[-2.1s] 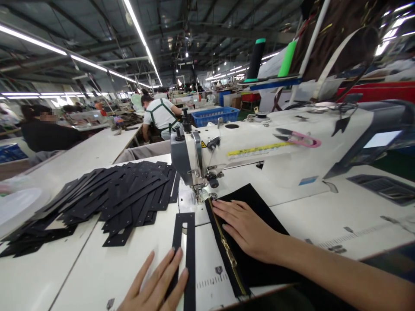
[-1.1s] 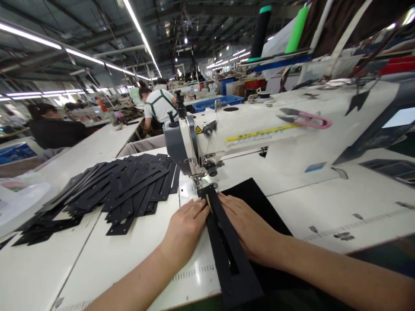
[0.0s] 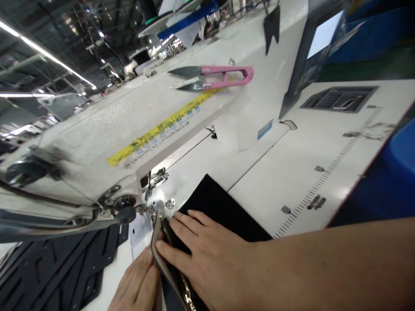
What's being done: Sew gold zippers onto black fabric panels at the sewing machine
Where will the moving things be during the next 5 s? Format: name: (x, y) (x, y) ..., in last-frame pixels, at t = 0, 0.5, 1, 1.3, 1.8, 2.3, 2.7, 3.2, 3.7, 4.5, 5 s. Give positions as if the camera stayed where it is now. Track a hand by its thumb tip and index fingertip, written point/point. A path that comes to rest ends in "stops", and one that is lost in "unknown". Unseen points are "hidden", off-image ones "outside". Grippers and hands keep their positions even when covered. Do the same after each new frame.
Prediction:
black fabric panel with gold zipper: (217, 238) (216, 251) (201, 245) (192, 234) (189, 226) (192, 224) (192, 227) (191, 224) (193, 243) (188, 227) (182, 209)
black slotted zipper facing strip: (176, 281) (182, 295) (169, 292) (164, 275) (161, 264) (161, 262) (161, 265) (165, 259) (161, 273) (155, 256) (153, 234)
right hand: (183, 284)/(159, 242) (183, 284)/(158, 255) (178, 265)/(149, 248) (174, 251)/(148, 235) (179, 249)/(150, 236) (179, 249)/(152, 236) (178, 251)/(151, 237) (168, 249)/(145, 234) outside (179, 295)/(171, 295) (161, 271)/(166, 269)

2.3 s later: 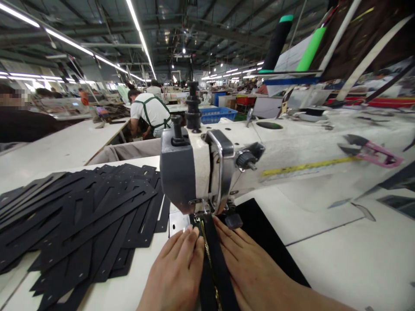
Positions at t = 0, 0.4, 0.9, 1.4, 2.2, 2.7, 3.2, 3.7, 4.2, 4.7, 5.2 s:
black fabric panel with gold zipper: (259, 255) (260, 257) (254, 253) (267, 278) (261, 256) (248, 232) (242, 224) (243, 224) (247, 232) (250, 229) (242, 215)
black slotted zipper facing strip: (214, 275) (215, 277) (214, 273) (219, 286) (217, 264) (210, 238) (208, 237) (209, 236) (206, 235) (210, 238) (206, 224)
left hand: (197, 259)/(206, 241) (200, 254)/(207, 241) (197, 243)/(207, 236) (190, 263)/(207, 250) (198, 267)/(211, 254) (194, 243)/(204, 237) (183, 256)/(204, 234) (199, 253)/(209, 247) (196, 276)/(210, 264) (201, 270)/(212, 261) (199, 241)/(206, 236)
right hand: (227, 271)/(201, 238) (227, 272)/(201, 239) (220, 263)/(199, 232) outside outside (230, 287)/(217, 285) (216, 245)/(209, 244) (211, 222)/(209, 225) (226, 289)/(211, 279) (228, 285)/(217, 285) (217, 250)/(210, 255)

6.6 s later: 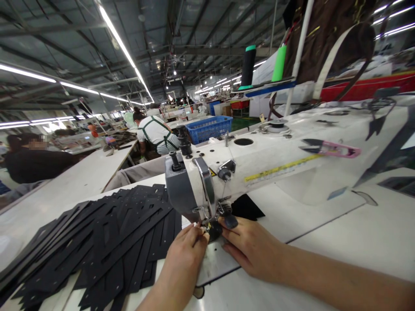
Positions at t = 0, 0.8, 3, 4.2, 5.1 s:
black fabric panel with gold zipper: (241, 211) (240, 208) (272, 276) (265, 272) (256, 263)
black slotted zipper facing strip: (213, 228) (214, 227) (243, 224) (246, 218) (241, 211)
left hand: (206, 240)/(213, 238) (202, 237)/(209, 239) (223, 264)/(227, 258) (203, 247)/(212, 244) (206, 235)/(210, 239)
right hand: (227, 244)/(217, 239) (230, 226)/(224, 221) unknown

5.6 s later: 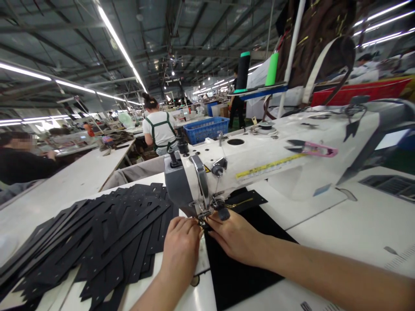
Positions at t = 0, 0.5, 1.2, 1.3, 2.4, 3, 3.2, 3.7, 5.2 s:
black fabric panel with gold zipper: (246, 251) (232, 281) (252, 282) (252, 281) (262, 269) (260, 265) (266, 268) (260, 266) (254, 262)
black slotted zipper facing strip: (235, 206) (237, 277) (232, 240) (233, 239) (227, 280) (225, 275) (230, 281) (230, 282) (227, 279)
left hand: (200, 227)/(204, 231) (197, 268)/(208, 261) (218, 255)/(222, 244) (221, 251)/(224, 241) (205, 264)/(216, 257) (207, 270)/(217, 251) (211, 265)/(217, 252) (202, 260)/(213, 240) (207, 270)/(219, 262)
right hand: (211, 231)/(204, 224) outside/(236, 261) (247, 242)/(258, 258) (245, 246)/(252, 260) (243, 203)/(234, 202) (238, 201)/(244, 204) (241, 200)/(244, 202) (223, 241)/(210, 229) (224, 270)/(212, 244)

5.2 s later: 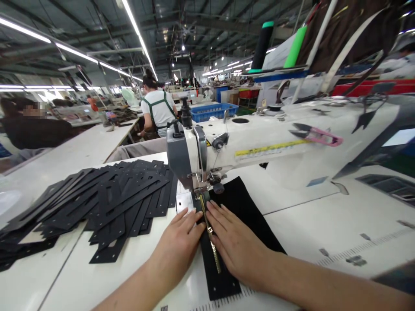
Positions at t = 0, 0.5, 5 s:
black fabric panel with gold zipper: (239, 232) (233, 218) hidden
black slotted zipper facing strip: (213, 242) (210, 225) hidden
left hand: (197, 233)/(208, 228) (195, 219)/(206, 215) unknown
right hand: (212, 235)/(204, 215) (208, 217)/(200, 204) unknown

